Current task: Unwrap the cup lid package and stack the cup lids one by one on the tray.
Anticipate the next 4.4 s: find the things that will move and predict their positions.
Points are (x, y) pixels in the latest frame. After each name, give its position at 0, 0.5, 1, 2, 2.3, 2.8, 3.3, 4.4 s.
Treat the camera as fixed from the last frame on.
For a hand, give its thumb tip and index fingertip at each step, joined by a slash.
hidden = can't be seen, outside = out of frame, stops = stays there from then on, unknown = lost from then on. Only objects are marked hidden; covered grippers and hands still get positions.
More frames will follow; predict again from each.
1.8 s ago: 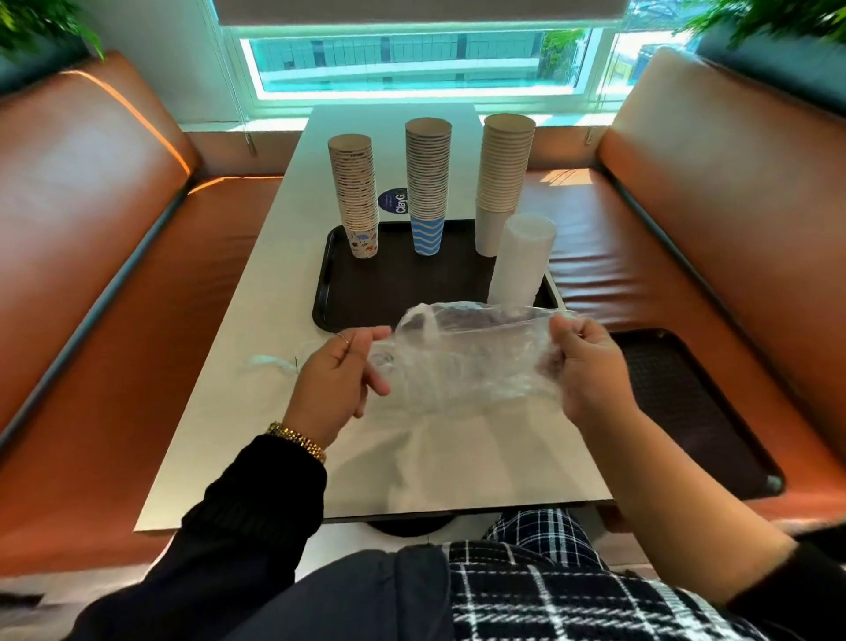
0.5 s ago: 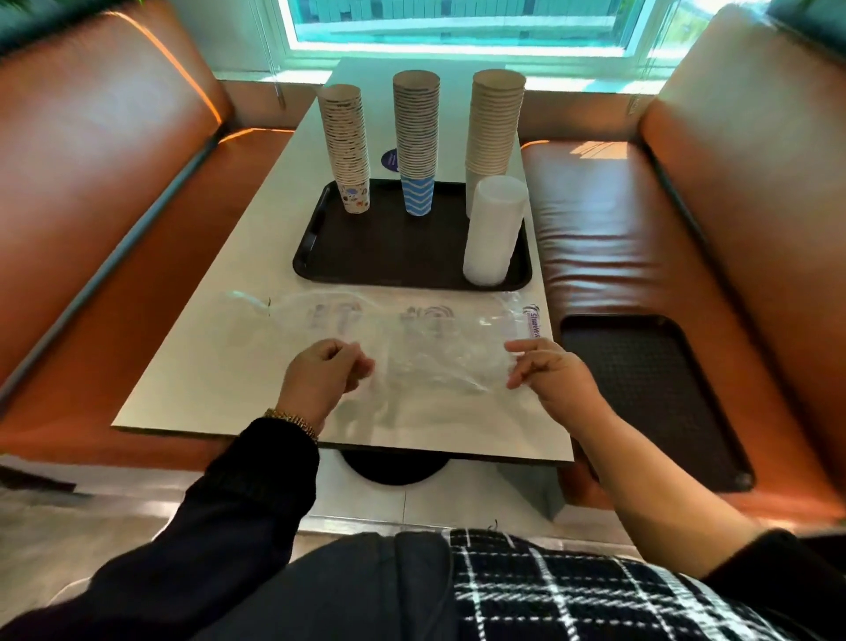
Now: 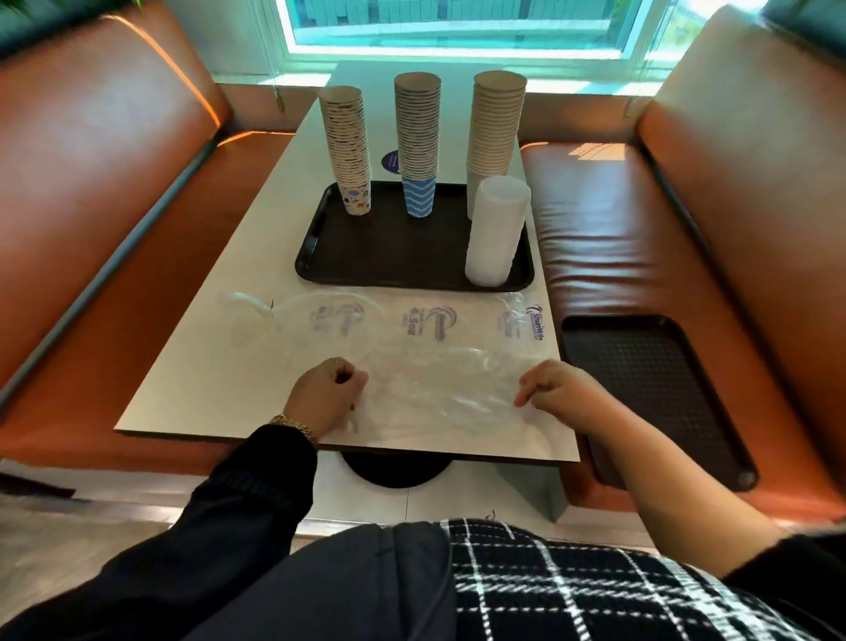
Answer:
plain clear plastic wrapper: (439, 389) (443, 398) (417, 391) (417, 380) (421, 387) (415, 392) (416, 397) (419, 335)
left hand: (361, 374)/(357, 389) (375, 347)/(388, 383) (328, 340)/(371, 370) (310, 323)/(325, 343) (315, 323)/(320, 353) (339, 360)/(332, 377) (388, 412)/(399, 369) (358, 333)/(370, 321)
right hand: (534, 398)/(514, 401) (488, 329)/(475, 311) (451, 338)/(449, 340) (503, 344)/(479, 360) (498, 342)/(484, 354) (465, 381)/(481, 365) (411, 408)/(421, 365) (469, 329)/(469, 309)

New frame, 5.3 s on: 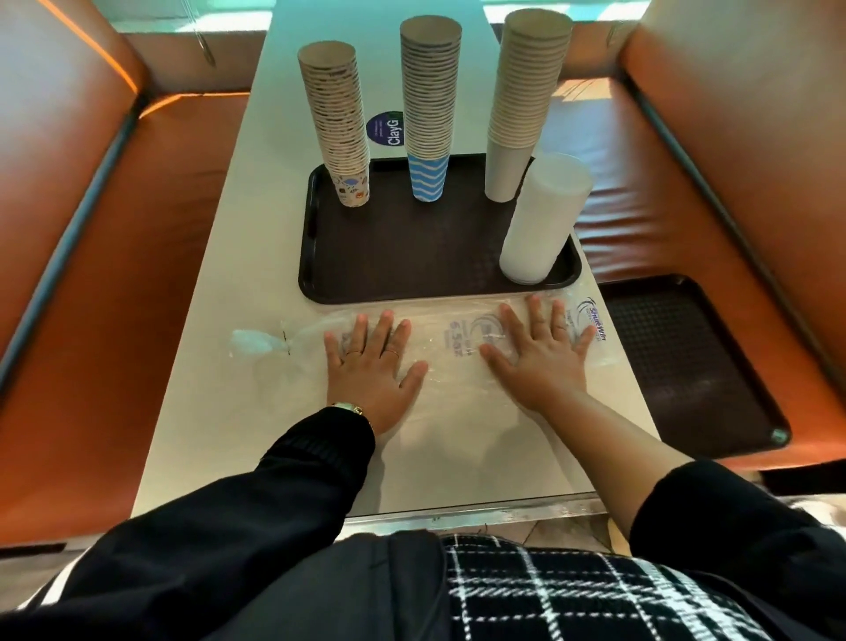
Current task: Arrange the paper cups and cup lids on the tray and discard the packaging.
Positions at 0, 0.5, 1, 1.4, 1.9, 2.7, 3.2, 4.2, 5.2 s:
stack of small patterned paper cups: (338, 124) (338, 124) (338, 124) (338, 124) (322, 105) stops
stack of blue wave paper cups: (430, 108) (430, 108) (430, 108) (430, 108) (430, 108) (431, 103) (381, 89) stops
stack of plain white paper cups: (524, 104) (524, 104) (524, 104) (524, 104) (524, 104) (524, 104) (524, 104) (530, 103) (439, 96)
left hand: (420, 358)/(403, 316) (381, 366)/(372, 321) (373, 294)/(359, 255) (317, 100)/(276, 25) (309, 85)/(302, 60) (394, 65)/outside (351, 53)/(380, 6) (482, 50)/outside (375, 44)/outside
right hand: (487, 342)/(507, 302) (485, 342)/(510, 302) (438, 299)/(449, 285) (350, 195)/(384, 150) (329, 172)/(352, 136) (410, 172)/(467, 148) (378, 168)/(410, 132) (484, 169)/(547, 178) (418, 161)/(455, 140)

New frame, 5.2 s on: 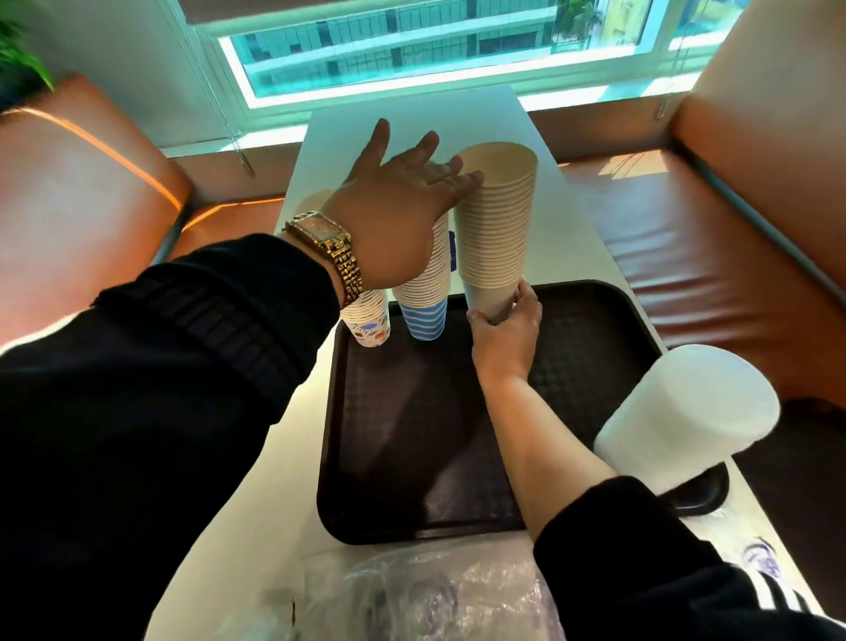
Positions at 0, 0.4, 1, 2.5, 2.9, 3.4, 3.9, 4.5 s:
plain clear plastic wrapper: (443, 592) (443, 592) (443, 592) (443, 592) (443, 592) (443, 592) (557, 545) (578, 620)
clear plastic bag with purple logos: (469, 595) (469, 595) (469, 595) (469, 595) (469, 595) (469, 595) (493, 551) (482, 614)
stack of translucent cup lids: (687, 418) (687, 418) (687, 418) (582, 266) (575, 278) stops
left hand: (416, 210)/(482, 149) (416, 227)/(478, 157) (590, 467)/(603, 360) (560, 304)/(578, 217) (560, 331)/(571, 250) outside/(598, 608) outside/(594, 626) outside
right hand: (470, 309)/(515, 279) (470, 321)/(525, 286) (719, 502)/(811, 477) (551, 320)/(597, 273) (575, 344)/(618, 300) (658, 533)/(658, 500) (643, 587)/(716, 497) outside

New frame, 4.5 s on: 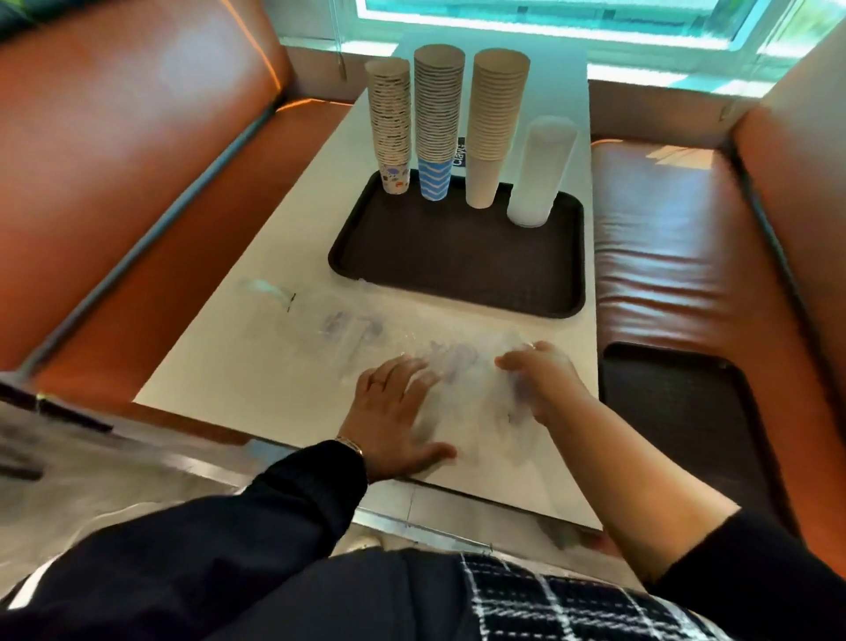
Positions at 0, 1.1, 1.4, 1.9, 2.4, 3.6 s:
plain clear plastic wrapper: (463, 383) (395, 396) (386, 384) (395, 446) (441, 541) outside
clear plastic bag with purple logos: (403, 344) (385, 381) (375, 368) (373, 431) (436, 527) outside
left hand: (457, 448)/(436, 374) (362, 425)/(347, 422) (354, 391)/(330, 394) (347, 460)/(349, 467) (426, 539)/(430, 532) outside
right hand: (498, 358)/(510, 352) (411, 397)/(424, 396) (398, 369)/(433, 350) (398, 427)/(419, 416) (465, 553)/(498, 523) outside

